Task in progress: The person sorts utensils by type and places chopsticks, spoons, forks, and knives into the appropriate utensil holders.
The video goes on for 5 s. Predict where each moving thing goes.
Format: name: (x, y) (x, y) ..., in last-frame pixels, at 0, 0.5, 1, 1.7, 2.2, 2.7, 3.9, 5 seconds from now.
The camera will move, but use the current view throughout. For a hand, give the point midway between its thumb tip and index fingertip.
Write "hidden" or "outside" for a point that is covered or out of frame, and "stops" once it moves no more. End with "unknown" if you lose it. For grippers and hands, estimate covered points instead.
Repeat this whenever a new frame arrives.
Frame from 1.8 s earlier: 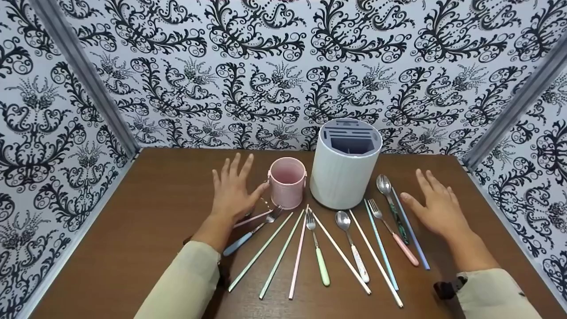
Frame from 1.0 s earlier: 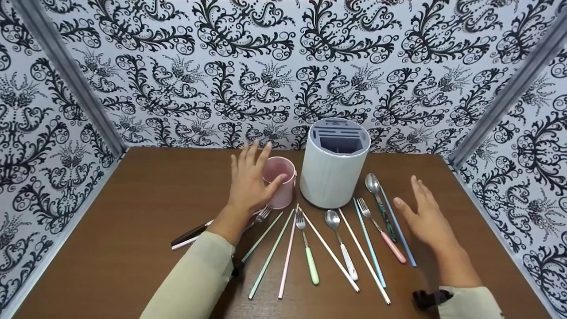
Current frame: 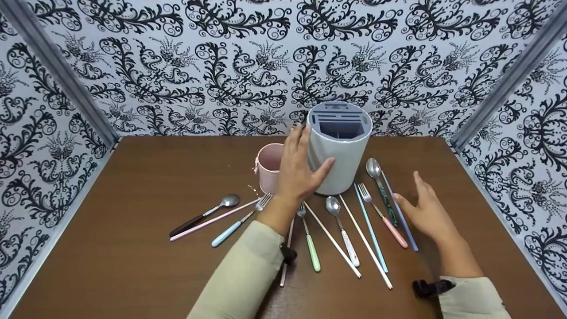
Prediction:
blue chopstick: (399, 209) (399, 209) (399, 209) (399, 209) (398, 209) (398, 209) (405, 202) (407, 179)
right hand: (408, 185) (405, 188) (403, 194) (399, 210) (400, 214) (402, 217) (409, 209) (402, 191)

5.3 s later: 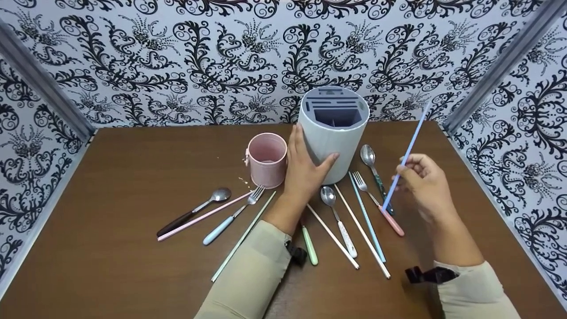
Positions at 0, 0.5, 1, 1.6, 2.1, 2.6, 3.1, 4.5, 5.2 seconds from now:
blue chopstick: (407, 157) (412, 123) (423, 94) (424, 79) (404, 80) (394, 81) (385, 85) (358, 108) (358, 108)
right hand: (401, 167) (403, 133) (408, 104) (404, 90) (385, 93) (376, 95) (372, 99) (378, 103) (386, 128)

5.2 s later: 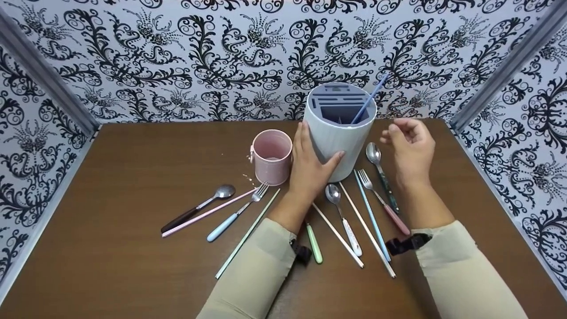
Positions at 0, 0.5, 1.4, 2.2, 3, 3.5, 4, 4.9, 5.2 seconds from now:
right hand: (393, 126) (394, 147) (391, 160) (391, 165) (388, 179) (385, 183) (386, 185) (391, 182) (392, 177)

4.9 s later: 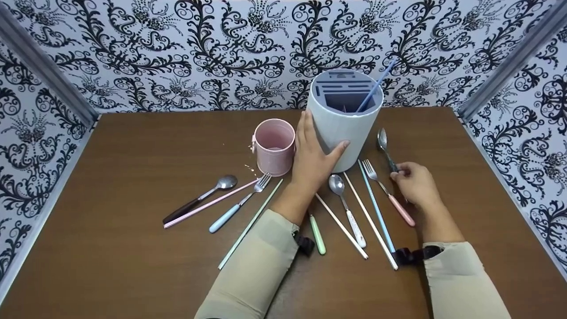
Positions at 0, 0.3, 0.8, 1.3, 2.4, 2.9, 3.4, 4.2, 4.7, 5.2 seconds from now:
spoon with green patterned handle: (392, 163) (395, 160) (399, 147) (403, 145) (408, 143) (407, 128) (396, 100) (405, 66) (380, 65) (357, 79)
right hand: (396, 172) (397, 167) (398, 158) (402, 153) (403, 148) (402, 133) (393, 104) (396, 73) (370, 76) (354, 88)

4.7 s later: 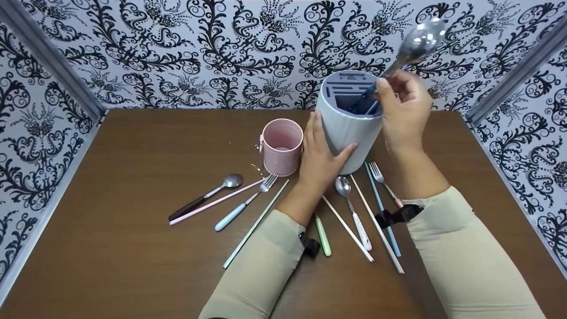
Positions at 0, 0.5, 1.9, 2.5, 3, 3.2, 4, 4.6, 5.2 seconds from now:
spoon with green patterned handle: (394, 68) (369, 81) (343, 93) stops
left hand: (339, 129) (338, 130) (338, 130) (338, 130) (338, 130) (338, 130) (339, 130) (338, 130) (320, 121)
right hand: (383, 78) (365, 90) (351, 101) (355, 103) (367, 113) (373, 120) (385, 154) (388, 162) (393, 161)

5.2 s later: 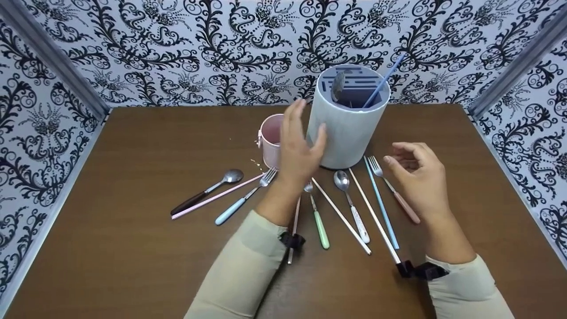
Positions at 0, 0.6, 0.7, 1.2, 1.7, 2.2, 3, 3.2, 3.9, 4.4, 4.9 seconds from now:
fork with pink handle: (393, 191) (393, 191) (393, 191) (393, 191) (393, 191) (393, 191) (393, 192) (394, 189) (399, 179) (400, 166) (392, 159)
left hand: (315, 115) (278, 124) (276, 127) (279, 134) stops
right hand: (390, 154) (393, 155) (394, 156) (393, 169) (394, 191) (392, 195) (394, 196) (396, 196) (401, 184) (402, 173) (392, 169)

